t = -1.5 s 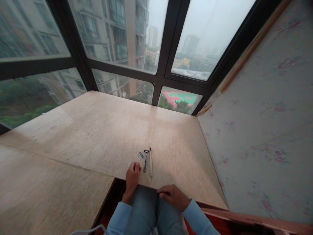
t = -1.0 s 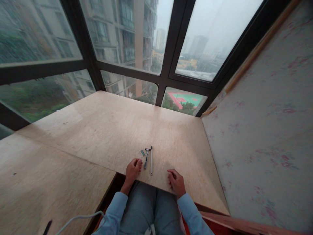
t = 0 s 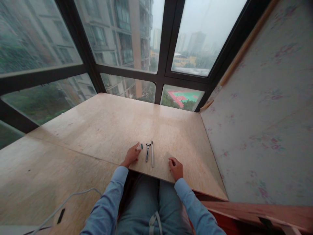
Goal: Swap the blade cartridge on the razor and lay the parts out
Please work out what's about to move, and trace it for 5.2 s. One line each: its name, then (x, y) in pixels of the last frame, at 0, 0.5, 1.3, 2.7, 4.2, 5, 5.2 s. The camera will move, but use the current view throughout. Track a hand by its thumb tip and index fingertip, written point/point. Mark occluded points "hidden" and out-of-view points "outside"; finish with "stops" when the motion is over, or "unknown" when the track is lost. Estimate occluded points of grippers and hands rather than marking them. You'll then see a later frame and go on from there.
silver and black razor handle: (147, 153) (147, 153) (147, 153) (147, 153) (169, 155) (175, 157) (177, 160)
black and green blade cartridge: (148, 144) (148, 144) (148, 144) (148, 144) (173, 145) (182, 152) (184, 155)
left hand: (140, 149)/(139, 143) (137, 149)/(136, 146) (143, 145)/(138, 143) (143, 148)/(140, 144) (171, 151)/(170, 147) (179, 157)/(177, 151) (181, 161)/(180, 154)
right hand: (170, 160)/(167, 159) (170, 160)/(167, 159) (169, 163)/(166, 162) (169, 159)/(166, 159) (169, 156)/(167, 155) (186, 155)/(184, 150) (188, 157)/(184, 153)

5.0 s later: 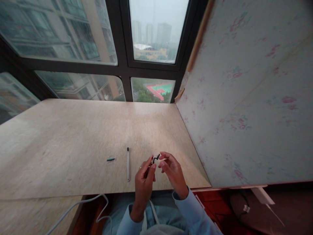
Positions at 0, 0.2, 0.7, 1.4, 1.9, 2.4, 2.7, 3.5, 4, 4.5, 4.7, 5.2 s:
silver and black razor handle: (150, 166) (152, 171) (155, 170) (160, 172) (162, 163) (171, 159) (174, 159) (174, 156) (173, 159) stops
black and green blade cartridge: (158, 156) (161, 159) (162, 161) (169, 163) (181, 158) (188, 158) (188, 160) (186, 156) (177, 159) (168, 166) (166, 167) (154, 163)
left hand: (154, 165)/(153, 157) (157, 171)/(155, 160) (156, 172)/(159, 165) (160, 175)/(164, 166) (164, 164)/(166, 157) (172, 159)/(172, 152) (176, 158)/(172, 151) (175, 154)/(173, 151) (167, 166)/(167, 157) (163, 168)/(167, 163) (163, 168)/(167, 163) (155, 165)/(155, 160)
right hand: (161, 161)/(160, 154) (163, 163)/(160, 158) (162, 167)/(160, 158) (167, 170)/(168, 161) (181, 162)/(179, 156) (186, 161)/(186, 157) (186, 163)/(187, 157) (183, 160)/(186, 154) (174, 163)/(175, 157) (165, 173)/(167, 164) (162, 170)/(166, 163) (160, 176)/(162, 166)

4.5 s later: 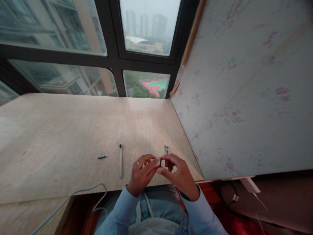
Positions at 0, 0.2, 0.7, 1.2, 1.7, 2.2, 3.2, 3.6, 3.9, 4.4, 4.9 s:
black and green blade cartridge: (160, 163) (159, 163) (146, 160) (109, 166) (112, 166) (129, 171) (140, 176) (143, 176) (141, 186) (143, 185) (141, 170)
white toothbrush with dark bristles: (121, 161) (121, 161) (121, 161) (121, 161) (130, 156) (147, 161) (155, 179) (151, 184) (156, 185) (151, 183) (147, 177)
left hand: (156, 165)/(159, 159) (156, 165)/(159, 160) (147, 162)/(148, 157) (110, 168)/(111, 165) (112, 167)/(110, 163) (129, 173)/(126, 171) (134, 174)/(142, 168) (136, 175)/(143, 170) (136, 175)/(141, 169) (142, 172)/(141, 174) (134, 163)/(145, 158)
right hand: (157, 169)/(159, 161) (155, 167)/(158, 160) (153, 173)/(154, 162) (121, 163)/(127, 156) (134, 161)/(133, 162) (138, 170)/(138, 167) (147, 176)/(141, 171) (150, 179)/(143, 168) (148, 181)/(143, 170) (145, 183)/(142, 181) (144, 179)/(141, 175)

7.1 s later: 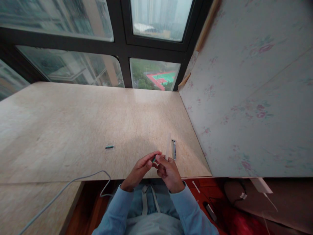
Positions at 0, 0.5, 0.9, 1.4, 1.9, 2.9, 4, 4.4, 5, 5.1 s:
black and green blade cartridge: (154, 159) (151, 155) (151, 146) (152, 146) (151, 150) (151, 150) (151, 149) (152, 150) stops
white toothbrush with dark bristles: (168, 149) (163, 147) (163, 154) (154, 159) (158, 160) (161, 159) (159, 164) (156, 166) stops
left hand: (152, 162)/(159, 153) (148, 157)/(156, 151) (148, 147)/(154, 143) (146, 149)/(152, 144) (149, 152)/(153, 148) (148, 150)/(153, 148) (149, 149)/(153, 147) (149, 149)/(153, 148) stops
right hand: (158, 155)/(160, 161) (161, 153)/(157, 161) (166, 160)/(161, 163) (157, 162)/(155, 170) (160, 163)/(157, 170) (162, 161)/(159, 168) (160, 167)/(156, 170) (158, 171)/(154, 173) stops

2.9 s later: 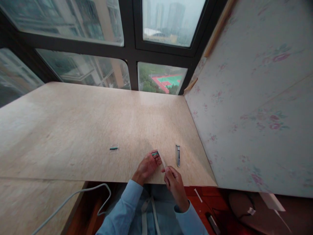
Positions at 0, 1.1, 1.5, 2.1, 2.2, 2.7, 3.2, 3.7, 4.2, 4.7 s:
white toothbrush with dark bristles: (164, 164) (162, 169) (160, 172) (160, 173) (160, 174) (160, 172) (161, 173) (164, 172) (163, 173) (159, 174)
right hand: (166, 167)/(162, 174) (164, 174)/(159, 176) (162, 177)/(157, 179) (161, 179)/(157, 181) (162, 180)/(158, 182) (162, 180)/(156, 180) (163, 180)/(157, 180) (165, 177)/(160, 178) (166, 179)/(160, 179) (161, 180)/(156, 180)

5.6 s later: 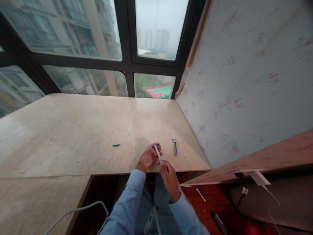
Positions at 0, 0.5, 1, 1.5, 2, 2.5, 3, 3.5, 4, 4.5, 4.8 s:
black and green blade cartridge: (156, 146) (155, 148) (159, 146) (160, 146) (160, 147) (163, 145) (156, 149) stops
white toothbrush with dark bristles: (160, 158) (162, 157) (167, 155) (172, 147) (169, 143) (171, 141) (162, 144) (168, 142) (158, 157) stops
left hand: (155, 148)/(157, 145) (154, 149)/(157, 145) (157, 147)/(159, 143) (164, 148)/(159, 143) (162, 150)/(159, 145) (152, 145)/(158, 145) (153, 146)/(160, 153) (152, 146)/(160, 151) stops
right hand: (162, 161)/(157, 165) (165, 161)/(160, 164) (169, 159)/(164, 163) (167, 149)/(167, 152) (163, 147)/(162, 149) (166, 145)/(165, 147) (160, 148)/(160, 153) (164, 146)/(161, 146) (158, 159)/(156, 166) (158, 160)/(158, 167) (159, 160)/(158, 168)

